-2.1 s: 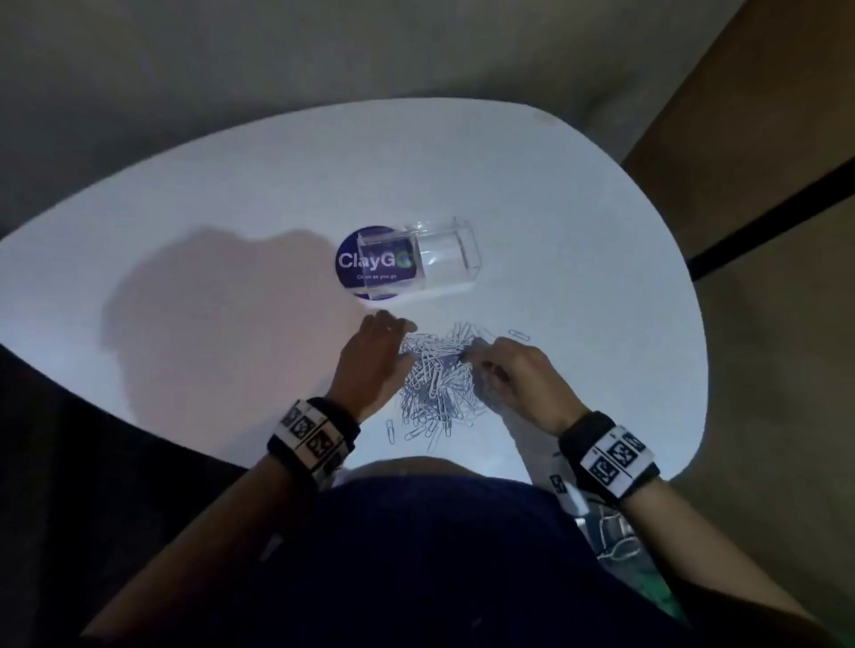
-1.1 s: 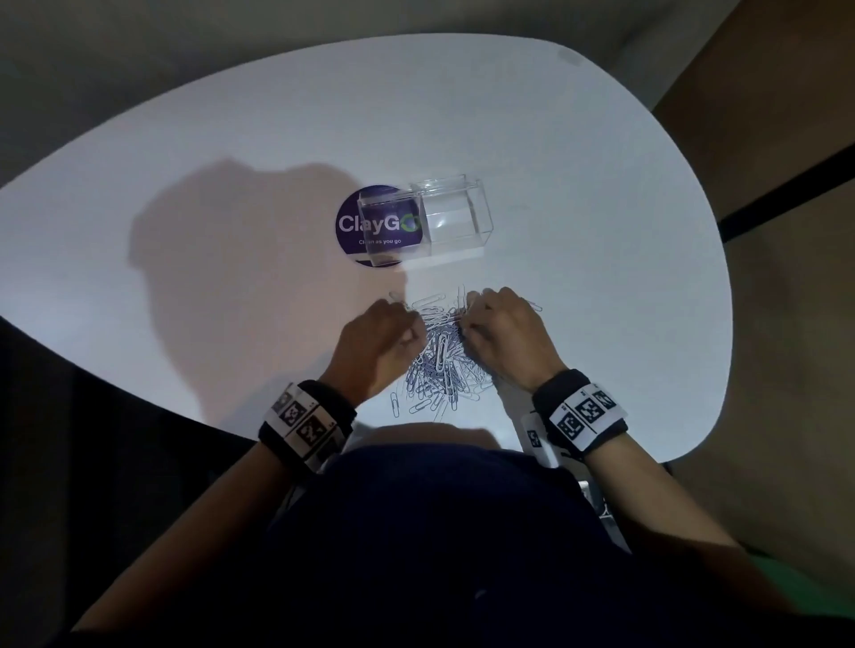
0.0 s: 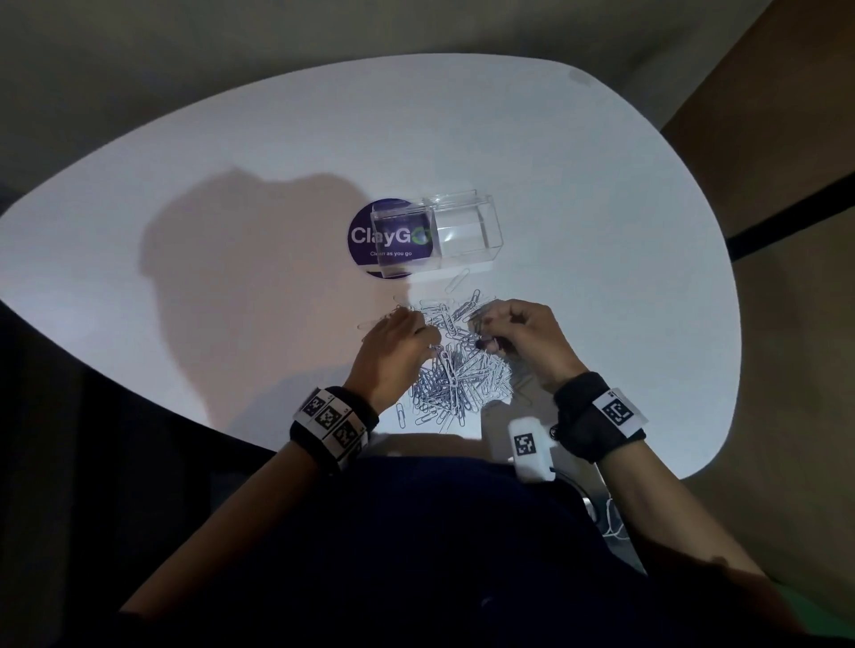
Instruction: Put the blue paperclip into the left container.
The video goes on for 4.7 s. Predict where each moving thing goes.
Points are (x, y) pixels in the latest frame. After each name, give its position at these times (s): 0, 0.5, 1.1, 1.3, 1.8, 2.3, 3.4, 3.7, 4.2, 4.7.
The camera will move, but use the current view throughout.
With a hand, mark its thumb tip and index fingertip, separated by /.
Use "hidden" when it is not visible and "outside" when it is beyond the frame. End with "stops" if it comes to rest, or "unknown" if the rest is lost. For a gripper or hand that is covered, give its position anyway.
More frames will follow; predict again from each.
bunch of blue paperclips: (478, 322) (472, 329) (474, 314) (460, 316) (474, 326) (476, 324) (452, 358) (454, 361) (445, 356) (442, 307)
bunch of blue paperclips: hidden (413, 339) (405, 330) (418, 330) (419, 335) (420, 339) (433, 361) (436, 366) (406, 333) (409, 292)
left hand: (431, 357)/(429, 349) (421, 348)/(412, 346) (402, 325)/(396, 333) (421, 327)/(407, 339) (442, 350)/(426, 332) (420, 341)/(421, 345) (436, 386)/(439, 355) (437, 378)/(440, 365) (415, 342)/(410, 347) (402, 299)/(406, 305)
right hand: (486, 330)/(483, 327) (476, 344)/(473, 344) (481, 315)/(489, 330) (462, 316)/(479, 336) (469, 346)/(470, 327) (473, 329)/(485, 332) (454, 386)/(452, 368) (457, 383)/(450, 364) (442, 374)/(448, 373) (452, 305)/(452, 300)

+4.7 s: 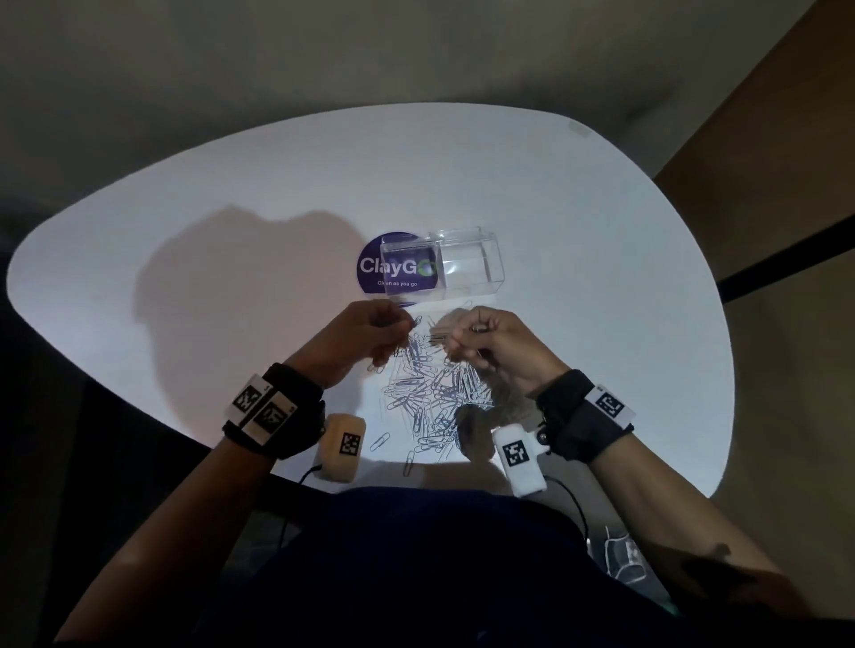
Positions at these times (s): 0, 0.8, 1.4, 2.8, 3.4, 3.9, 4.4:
bunch of blue paperclips: (445, 337) (406, 246) (411, 278) stops
bunch of blue paperclips: (414, 322) (388, 245) hidden hidden hidden hidden hidden
bunch of blue paperclips: hidden hidden hidden (446, 378) (454, 372) (455, 388) (467, 404)
bunch of blue paperclips: hidden hidden hidden (401, 367) (413, 386) (388, 375) (416, 412)
left hand: (407, 328)/(410, 334) (367, 255)/(389, 251) (405, 406)/(412, 392) (410, 374)/(394, 378) (414, 397)/(417, 396) (387, 370)/(379, 375) (419, 420)/(424, 416)
right hand: (454, 336)/(455, 331) (422, 253)/(415, 262) (455, 388)/(439, 383) (442, 392)/(452, 387) (465, 369)/(466, 368) (461, 411)/(467, 405) (478, 417)/(464, 420)

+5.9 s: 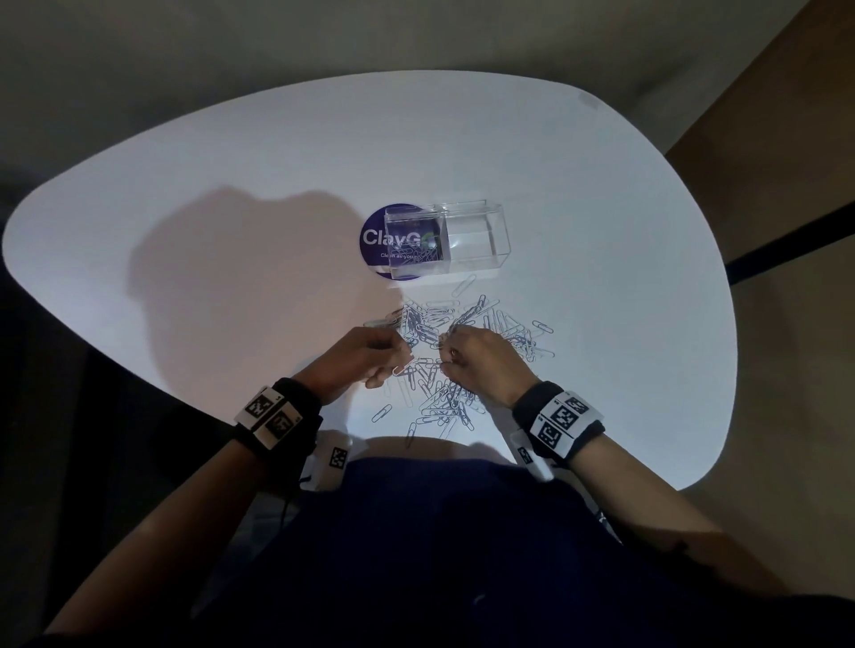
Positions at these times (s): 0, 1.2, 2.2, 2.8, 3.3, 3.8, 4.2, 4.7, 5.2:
bunch of blue paperclips: (445, 347) (456, 322) (442, 340) (412, 225) (424, 226) (415, 250) stops
bunch of blue paperclips: (405, 354) (410, 330) (413, 371) (389, 269) (413, 228) hidden hidden hidden hidden
left hand: (406, 360)/(404, 367) (410, 342)/(409, 344) (421, 383)/(416, 370) (386, 268)/(381, 283) (407, 231)/(399, 237) (414, 266)/(420, 271) (403, 342)/(395, 322) (412, 334)/(413, 316) (407, 320)/(407, 320)
right hand: (446, 364)/(451, 366) (469, 320)/(466, 334) (446, 350)/(461, 355) (412, 228)/(429, 239) (443, 219)/(425, 222) (495, 310)/(479, 313) (467, 328)/(463, 317) (437, 345)/(442, 336) (451, 339)/(456, 336)

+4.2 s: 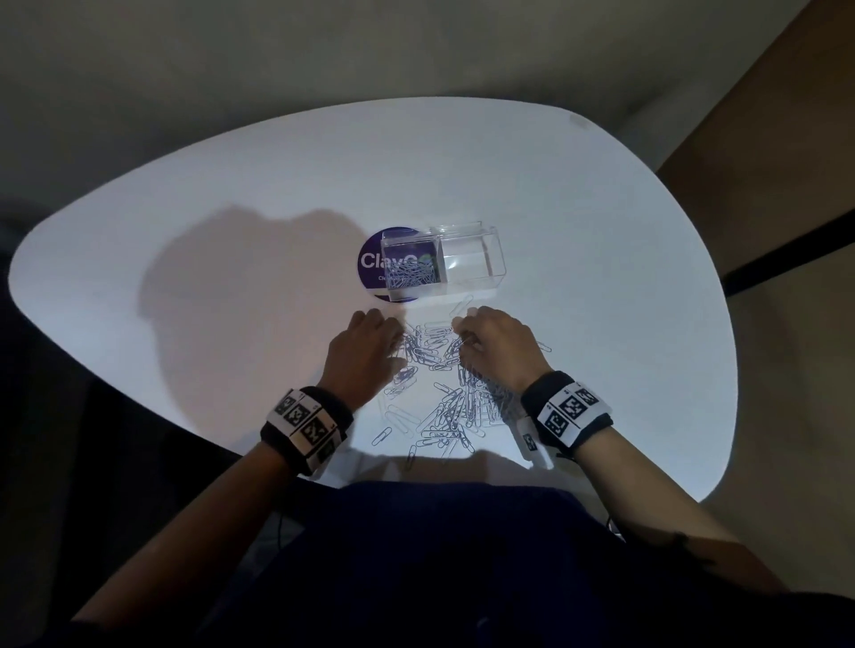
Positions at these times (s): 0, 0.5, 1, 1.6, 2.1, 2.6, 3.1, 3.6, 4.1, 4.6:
bunch of blue paperclips: hidden hidden (441, 340) (420, 348) (448, 353) (427, 337) (427, 348) (428, 345) (426, 340) (426, 350)
left hand: (401, 364)/(394, 344) (410, 356)/(411, 338) (405, 342)/(405, 343) (381, 321)/(372, 349) (384, 339)/(385, 348) (405, 346)/(403, 337) (389, 329)/(389, 342) (388, 322)/(378, 344) (358, 314)/(348, 340) (399, 364)/(401, 351)
right hand: (466, 349)/(461, 338) (436, 366)/(441, 358) (449, 360)/(454, 358) (428, 368)/(433, 370) (451, 345)/(439, 353) (434, 337)/(431, 335) (427, 363)/(422, 346) (430, 358)/(436, 358) (430, 345)/(440, 350) (433, 359)/(436, 361)

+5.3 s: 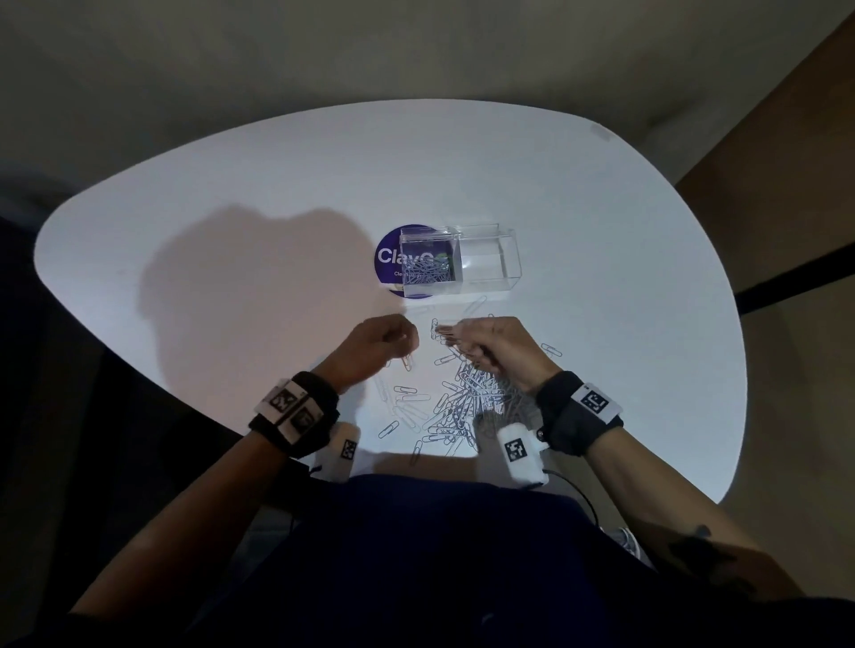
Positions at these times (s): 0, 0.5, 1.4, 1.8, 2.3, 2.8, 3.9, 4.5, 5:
bunch of blue paperclips: (445, 333) (447, 355) (444, 345) (446, 353) (445, 354) (436, 357) (416, 256) hidden hidden
left hand: (412, 345)/(412, 349) (400, 337)/(400, 340) (402, 384)/(403, 380) (383, 363)/(369, 361) (368, 361)/(361, 357) (397, 304)/(394, 327) (368, 322)/(378, 322) (382, 348)/(388, 341) (364, 340)/(369, 336)
right hand: (453, 332)/(457, 349) (452, 367)/(457, 368) (439, 353)/(444, 351) (450, 367)/(458, 372) (457, 369)/(459, 372) (432, 368)/(456, 371) (435, 264)/(416, 262) (443, 338)/(436, 338) (432, 358)/(423, 346)

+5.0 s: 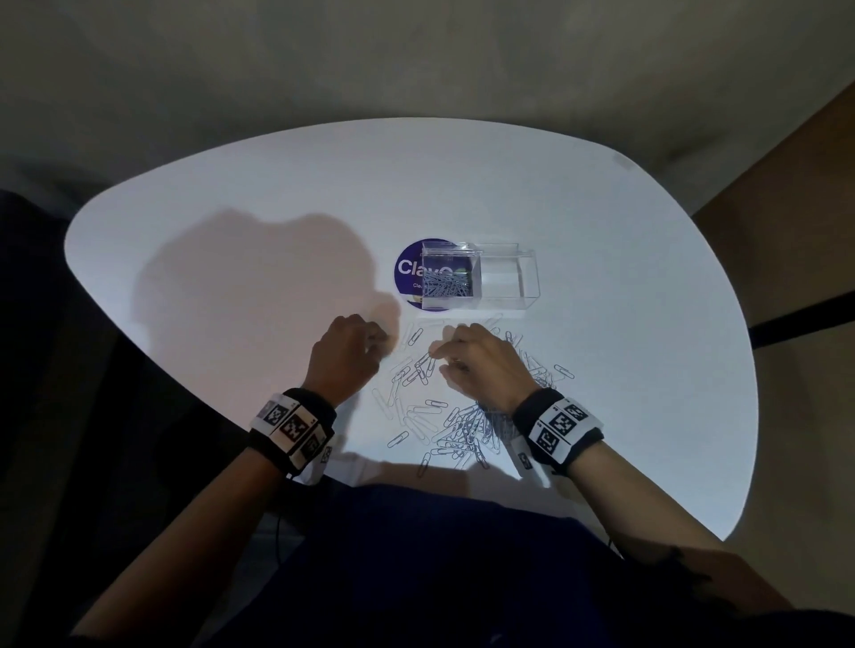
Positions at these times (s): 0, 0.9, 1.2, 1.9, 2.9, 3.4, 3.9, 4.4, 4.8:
bunch of blue paperclips: hidden (440, 356) (445, 363) (441, 370) (456, 344) (450, 336) (445, 343) (437, 384) hidden
left hand: (380, 348)/(385, 345) (419, 344)/(411, 341) (401, 343)/(405, 335) (387, 371)/(379, 360) (399, 364)/(392, 358) (415, 376)/(400, 372) (423, 381)/(409, 381) (423, 350)/(401, 365) (409, 403)/(406, 403)
right hand: (446, 371)/(438, 358) (447, 368)/(445, 367) (458, 358)/(449, 357) (444, 378)/(448, 384) (462, 346)/(463, 353) (454, 349)/(455, 354) (449, 354)/(462, 351) (439, 393)/(449, 400) (433, 470)/(421, 466)

